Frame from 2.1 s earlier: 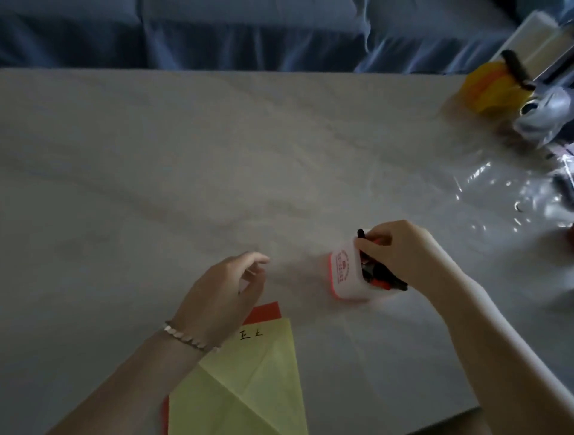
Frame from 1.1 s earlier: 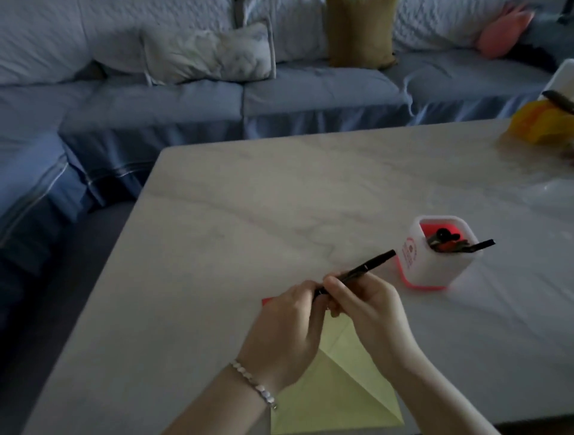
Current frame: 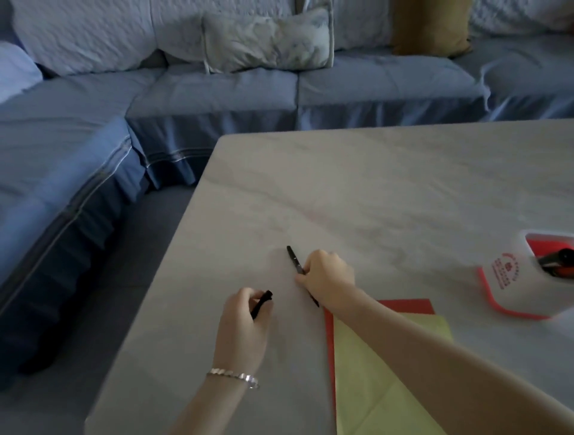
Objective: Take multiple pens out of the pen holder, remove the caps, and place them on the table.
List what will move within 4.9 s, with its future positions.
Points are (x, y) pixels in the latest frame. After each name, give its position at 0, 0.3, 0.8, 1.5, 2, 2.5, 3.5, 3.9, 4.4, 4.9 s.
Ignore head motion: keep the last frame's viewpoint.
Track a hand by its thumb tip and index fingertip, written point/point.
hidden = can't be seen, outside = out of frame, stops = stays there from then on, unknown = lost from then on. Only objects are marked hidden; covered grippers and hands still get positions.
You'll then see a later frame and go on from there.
thin black marker: (302, 274) (332, 266) stops
black marker cap: (261, 304) (284, 284) stops
thick marker with white label: hidden hidden hidden outside (424, 305) (450, 322) (359, 265) (364, 267) (388, 258) (388, 258)
wide black marker cap: hidden hidden hidden (565, 232) (377, 325) (393, 347) (305, 299) (343, 263) (345, 270) (345, 270)
left hand: (269, 299)/(268, 300) (289, 285)/(286, 291) (385, 298)/(386, 290) (410, 302)/(408, 275) (393, 324)/(404, 321) (423, 341)/(431, 323) (313, 302)/(314, 286) (344, 257)/(338, 256) (371, 289)/(373, 280) (385, 291)/(391, 286)
right hand: (303, 273)/(310, 277) (323, 281)/(327, 278) (572, 260)/(565, 252) outside (381, 298)/(395, 331) (396, 313)/(426, 344) (345, 259)/(360, 259) (363, 268)/(373, 278) (545, 260)/(536, 246) outside

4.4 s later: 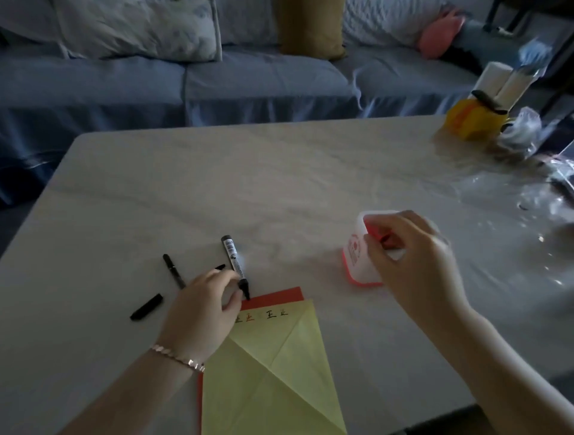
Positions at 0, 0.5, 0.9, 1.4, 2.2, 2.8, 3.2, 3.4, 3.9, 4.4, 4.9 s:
red marker: hidden hidden (268, 275) (250, 305) (271, 255) (274, 258) stops
red marker cap: hidden hidden (248, 297) (222, 310) (186, 327) (250, 265) (267, 272) (260, 274) stops
thin black marker: hidden hidden hidden hidden hidden hidden hidden (381, 240) (286, 285) (260, 330) (250, 336)
black marker cap: hidden hidden hidden hidden hidden hidden hidden hidden hidden (236, 319) (192, 339)
left hand: (238, 289)/(241, 280) (244, 290)/(251, 283) (270, 301)/(272, 276) (255, 324)/(257, 325) (192, 323)/(194, 316) (251, 261)/(249, 254) (265, 272)/(264, 269) (264, 278)/(266, 269) (281, 293)/(280, 260) (245, 325)/(253, 307) (218, 339)/(221, 336)
right hand: (363, 238)/(358, 226) (390, 234)/(392, 230) (313, 249)/(315, 253) (249, 313)/(239, 316) (273, 255)/(272, 260) (279, 276)/(283, 268) (371, 229)/(377, 213) (370, 237)/(372, 234) (281, 289)/(277, 273) (268, 332)/(265, 320) (276, 344)/(266, 326)

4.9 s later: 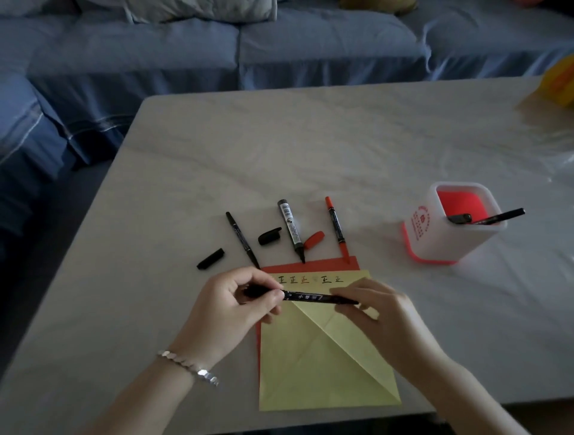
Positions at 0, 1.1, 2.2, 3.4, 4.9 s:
thin black marker: (305, 297) (364, 270) (371, 234) stops
black marker cap: (257, 291) (326, 287) (365, 233) (355, 238) (355, 238)
gray pen: hidden hidden hidden (348, 273) (198, 264)
gray pen cap: hidden hidden hidden (302, 288) (155, 317)
left hand: (280, 294)/(284, 291) (347, 289)/(346, 282) (365, 227)/(360, 222) (310, 291)/(315, 285) (163, 315)/(162, 303)
right hand: (334, 307)/(324, 289) (339, 276)/(333, 279) (461, 240)/(469, 218) (327, 273)/(319, 270) (210, 268)/(211, 268)

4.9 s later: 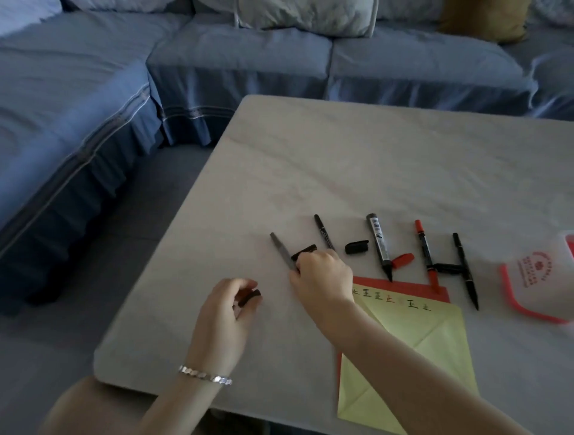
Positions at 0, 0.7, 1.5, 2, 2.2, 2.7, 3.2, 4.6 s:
gray pen: (289, 257) (308, 261) stops
gray pen cap: (248, 297) (276, 285) (307, 271) stops
thin black marker: hidden hidden outside (460, 289) (437, 296) (401, 295) (392, 269) (306, 280)
black marker cap: hidden hidden hidden (418, 296) (403, 314) (371, 310) (309, 299) (285, 292)
left hand: (257, 297)/(258, 286) (315, 282)/(316, 275) (415, 296)/(418, 291) (436, 307)/(425, 269) (430, 322)/(429, 302) (384, 316)/(381, 312) (332, 291)/(325, 265) (357, 291)/(357, 282)
right hand: (301, 263)/(298, 264) (400, 299)/(397, 288) outside (515, 276)/(509, 275) (443, 286)/(438, 293) (376, 301)/(373, 304) (387, 259)/(378, 254) (442, 292)/(434, 284)

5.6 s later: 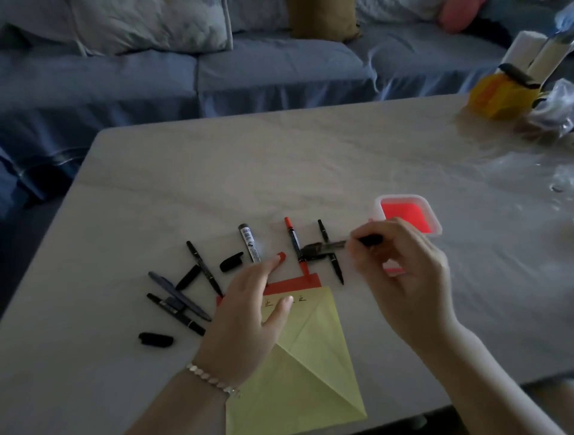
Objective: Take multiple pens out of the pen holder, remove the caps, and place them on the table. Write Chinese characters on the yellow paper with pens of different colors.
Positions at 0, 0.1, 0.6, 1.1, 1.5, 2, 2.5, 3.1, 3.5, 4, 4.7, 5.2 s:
black marker with white lettering: (343, 245) (305, 270) (277, 305) (291, 325) (282, 364) (301, 369) (289, 302) (272, 301) (272, 301) (273, 301) (272, 302) (284, 298)
black marker cap: (311, 249) (267, 293) (194, 329) (141, 356) (118, 371) stops
left hand: (296, 296)/(287, 255) (291, 296)/(284, 254) (253, 332)/(269, 309) (154, 354)/(155, 342) (194, 387)/(196, 350) (269, 412)/(259, 362) (265, 407)/(252, 356) (267, 407)/(253, 351) (267, 408)/(253, 349) (267, 407)/(253, 350) (267, 407)/(252, 348) (268, 408)/(252, 359)
right hand: (347, 240)/(346, 236) (319, 253)/(321, 254) (240, 306)/(254, 330) (258, 314)/(252, 320) (252, 381)/(252, 347) (273, 383)/(270, 358) (239, 293)/(245, 301) (237, 298)/(244, 319) (238, 299)/(244, 319) (239, 303)/(246, 321) (237, 306)/(243, 323) (248, 296)/(252, 313)

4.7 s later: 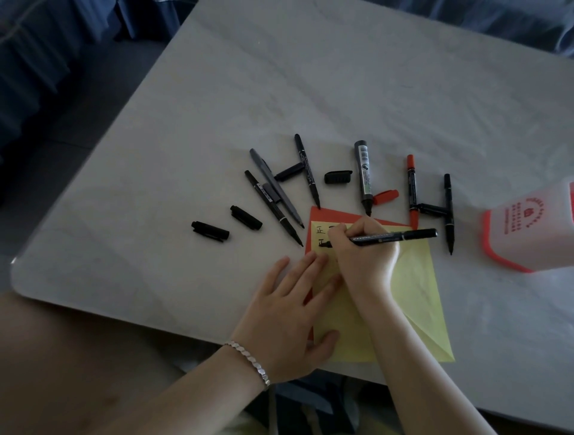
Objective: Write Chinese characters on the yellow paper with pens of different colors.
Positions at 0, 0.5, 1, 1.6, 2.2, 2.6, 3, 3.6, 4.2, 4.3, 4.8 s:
thin black marker: (274, 207) (274, 207) (274, 207) (274, 207) (266, 203) (454, 232) (419, 238) (394, 240) stops
black marker with white lettering: (379, 239) (395, 241) (420, 215) (238, 221) (245, 223) stops
left hand: (340, 331)/(337, 272) (339, 333)/(331, 281) (291, 303)/(290, 272) (256, 305)/(261, 275) (255, 304)/(261, 277) (333, 327)/(337, 287) (347, 335)/(348, 288) (354, 324)/(353, 274) stops
right hand: (337, 226)/(346, 245) (353, 221)/(359, 240) (379, 207)/(378, 201) (241, 227)/(251, 217) (278, 216)/(290, 221) (399, 226)/(399, 218) (367, 210)/(368, 227) (356, 221)/(360, 245) (358, 221)/(361, 243) stops

